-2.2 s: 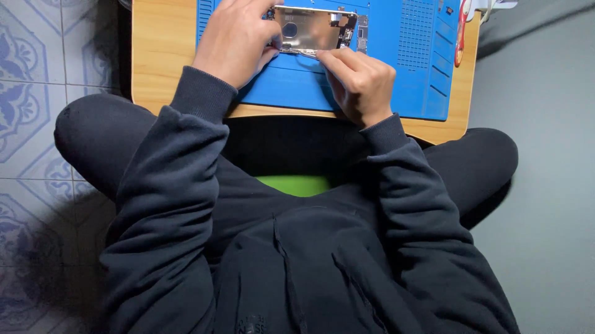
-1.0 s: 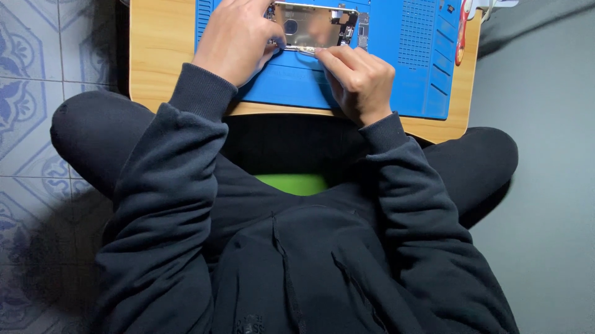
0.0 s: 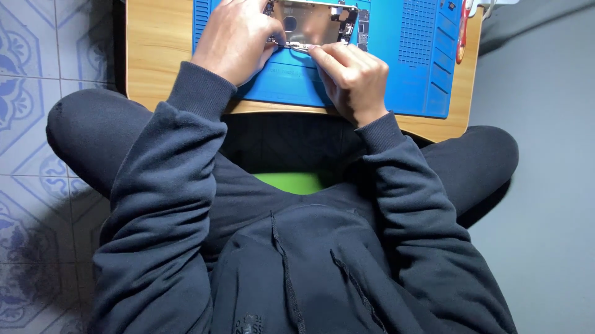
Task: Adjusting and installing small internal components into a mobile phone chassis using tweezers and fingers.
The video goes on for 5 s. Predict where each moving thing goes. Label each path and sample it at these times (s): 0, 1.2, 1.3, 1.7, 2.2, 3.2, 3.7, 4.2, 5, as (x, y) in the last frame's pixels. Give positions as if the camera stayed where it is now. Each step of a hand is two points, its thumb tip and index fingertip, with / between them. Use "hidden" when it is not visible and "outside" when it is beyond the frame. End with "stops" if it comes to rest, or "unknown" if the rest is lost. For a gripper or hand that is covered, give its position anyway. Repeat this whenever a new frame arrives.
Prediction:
open metal phone chassis: (311, 24) (310, 28) (311, 27) (310, 27) (309, 29) (314, 36) stops
curved metal tweezers: (314, 54) (308, 67) (308, 66) (307, 65) (305, 65) (308, 81) (309, 82) (309, 82) (308, 89)
left hand: (276, 40)/(276, 33) (274, 41)/(273, 35) (273, 41)/(273, 36) (272, 35)/(261, 32) (272, 34)/(276, 17) (279, 43)/(289, 14) (274, 52)/(290, 12) (272, 51)/(294, 12) (279, 49)/(303, 15)
right hand: (322, 52)/(310, 49) (307, 68)/(295, 46) (306, 69)/(296, 44) (308, 65)/(297, 44) (307, 64)/(295, 47) (300, 53)/(301, 54) (301, 54)/(299, 52) (303, 59)/(299, 56) (304, 60)/(299, 53)

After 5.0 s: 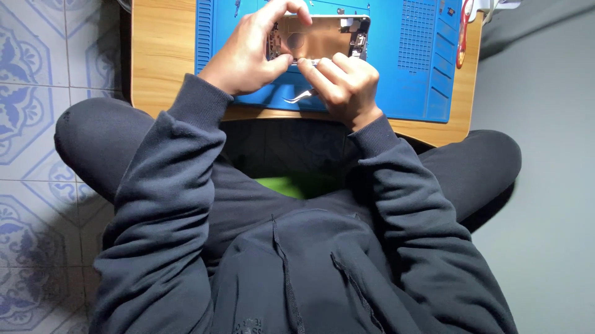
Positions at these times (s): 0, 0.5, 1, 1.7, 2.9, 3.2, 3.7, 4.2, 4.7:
curved metal tweezers: (311, 93) (311, 87) (311, 86) (317, 88) (315, 89) (315, 89) (325, 79) (312, 60) (305, 68)
left hand: (282, 54)/(306, 20) (293, 52)/(303, 24) (294, 56)/(299, 25) (288, 52)/(298, 24) (278, 49)/(273, 56) (276, 51)/(276, 56) (277, 52)/(276, 54) (277, 50)/(275, 55) (280, 49)/(279, 50)
right hand: (306, 64)/(302, 58) (312, 61)/(302, 56) (310, 62)/(301, 62) (318, 80)/(299, 57) (316, 83)/(299, 60) (315, 84)/(297, 59) (313, 93)/(309, 58) (314, 63)/(312, 58) (307, 65)/(304, 59)

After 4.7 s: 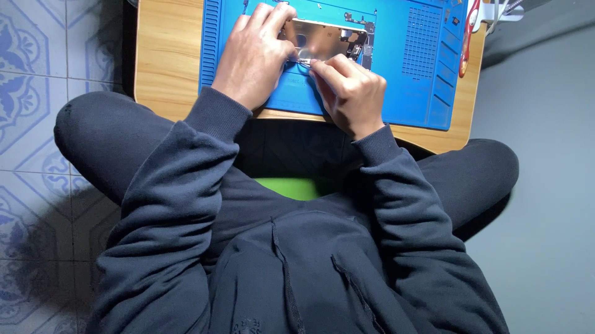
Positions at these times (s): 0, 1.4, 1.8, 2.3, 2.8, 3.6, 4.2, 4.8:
right hand: (316, 67)/(314, 62) (320, 69)/(314, 65) (320, 70)/(314, 65) (321, 73)/(317, 66) (324, 72)/(323, 67) stops

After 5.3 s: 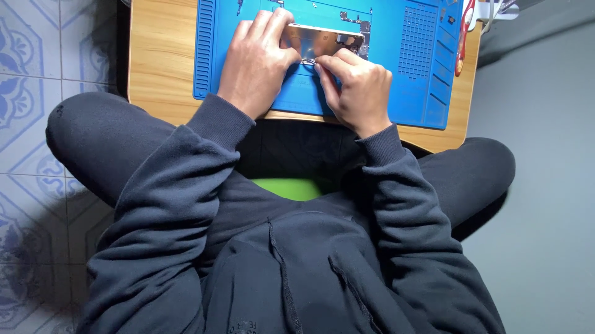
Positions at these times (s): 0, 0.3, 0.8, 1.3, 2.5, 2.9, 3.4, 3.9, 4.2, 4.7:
curved metal tweezers: (318, 64) (318, 63) (317, 63) (318, 63) (316, 80) (316, 80) (317, 79) (316, 85) (325, 66) (322, 60)
left hand: (291, 49)/(288, 55) (292, 50)/(289, 54) (288, 52)/(288, 52) (285, 54)/(285, 52) (266, 53)/(276, 48) (281, 32)/(286, 4) (281, 54)/(288, 38) (287, 52)/(282, 57) (287, 49)/(281, 58) (287, 48)/(284, 50)
right hand: (321, 63)/(322, 62) (321, 62)/(322, 60) (321, 62)/(323, 62) (322, 62)/(323, 60) (317, 83)/(303, 59) (316, 80)/(305, 58) (315, 77)/(302, 57) (315, 84)/(302, 62) (323, 86)/(330, 55) (326, 64)/(324, 61)

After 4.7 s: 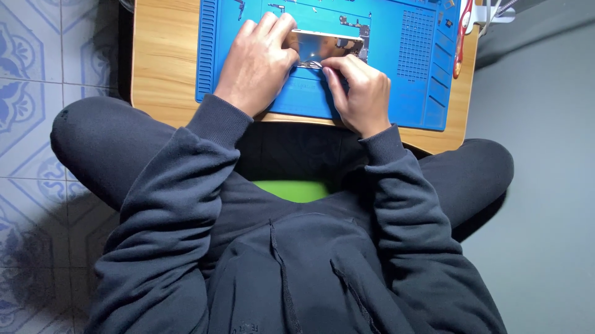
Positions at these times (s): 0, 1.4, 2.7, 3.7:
curved metal tweezers: (323, 64) (326, 61) (451, 32) (423, 41)
right hand: (327, 67)/(325, 64) (335, 63)/(330, 56) (431, 26)/(427, 28) (405, 34)/(403, 38)

